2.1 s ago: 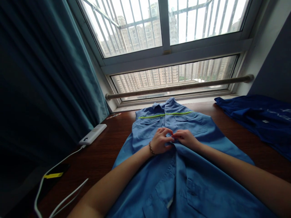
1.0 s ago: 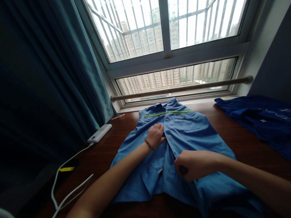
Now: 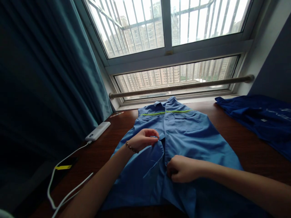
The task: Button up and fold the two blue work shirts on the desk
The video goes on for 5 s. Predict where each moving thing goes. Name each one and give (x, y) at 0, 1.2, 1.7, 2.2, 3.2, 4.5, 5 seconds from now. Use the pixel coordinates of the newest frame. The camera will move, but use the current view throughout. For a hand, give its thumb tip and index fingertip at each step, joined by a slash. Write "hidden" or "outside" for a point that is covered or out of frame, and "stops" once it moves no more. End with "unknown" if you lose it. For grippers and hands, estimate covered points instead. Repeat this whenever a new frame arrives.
light blue work shirt with neon stripe: (167, 144) (175, 139) (178, 136) (176, 135) stops
left hand: (161, 144)/(159, 141) (182, 150)/(181, 135) (182, 138)/(180, 130) (182, 143)/(178, 141) (180, 142)/(180, 140) (178, 141)/(177, 141) (178, 136)/(172, 138)
right hand: (176, 180)/(174, 184) (182, 147)/(184, 142) (182, 137)/(181, 136) (179, 137)/(180, 138) (181, 140)/(179, 139) (178, 140)/(179, 140) (178, 139)/(178, 137)

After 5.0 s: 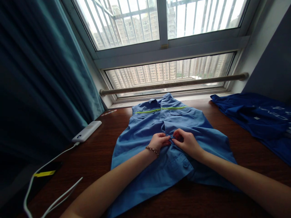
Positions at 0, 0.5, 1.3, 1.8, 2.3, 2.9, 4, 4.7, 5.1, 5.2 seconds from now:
left hand: (173, 136)/(167, 138) (172, 135)/(165, 136) (174, 137)/(167, 137) (172, 139)/(170, 131) (172, 139)/(172, 138) (177, 155)/(169, 133) (167, 165)/(170, 155) (169, 140)/(172, 136) stops
right hand: (173, 140)/(173, 138) (172, 138)/(172, 135) (174, 138)/(173, 138) (174, 138)/(173, 139) (174, 138)/(175, 138) (174, 144)/(172, 137) (180, 127)/(179, 126) (177, 131)/(174, 132) (174, 138)/(173, 134) (174, 138)/(173, 134)

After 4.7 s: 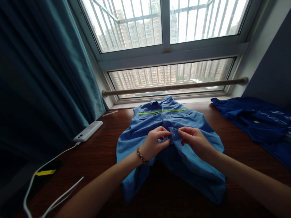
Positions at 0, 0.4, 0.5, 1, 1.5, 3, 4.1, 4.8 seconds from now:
left hand: (171, 140)/(173, 137) (172, 141)/(170, 135) (172, 141)/(172, 136) (172, 141)/(173, 139) (173, 144)/(174, 138) (168, 142)/(168, 143) (169, 151)/(172, 152) (152, 192)/(158, 166)
right hand: (179, 132)/(176, 133) (176, 138)/(175, 135) (176, 138)/(174, 135) (179, 133)/(175, 139) (175, 141)/(175, 143) (174, 145)/(169, 143) (176, 161)/(175, 166) (197, 175)/(184, 155)

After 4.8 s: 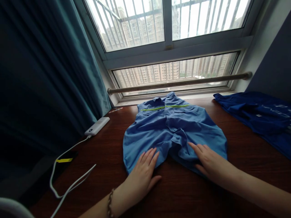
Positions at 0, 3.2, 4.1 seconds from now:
light blue work shirt with neon stripe: (172, 129) (181, 158) (174, 139)
left hand: (158, 175)/(163, 154) outside/(162, 199) (173, 110)/(174, 110)
right hand: (198, 162)/(187, 145) (213, 113)/(213, 116) (185, 108)/(183, 108)

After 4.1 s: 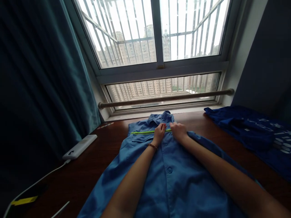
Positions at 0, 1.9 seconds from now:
left hand: (166, 127)/(167, 127) (170, 134)/(171, 131)
right hand: (178, 125)/(176, 124) (197, 115)/(199, 117)

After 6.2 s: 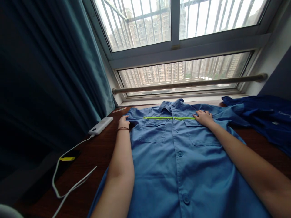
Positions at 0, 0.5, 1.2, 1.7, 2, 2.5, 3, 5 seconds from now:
right hand: (193, 115)/(196, 112) (193, 115)/(196, 112) (194, 115)/(196, 112) (194, 115)/(196, 112) (194, 115)/(196, 112) (194, 115)/(196, 112) (194, 115)/(196, 111) (230, 111)/(232, 113)

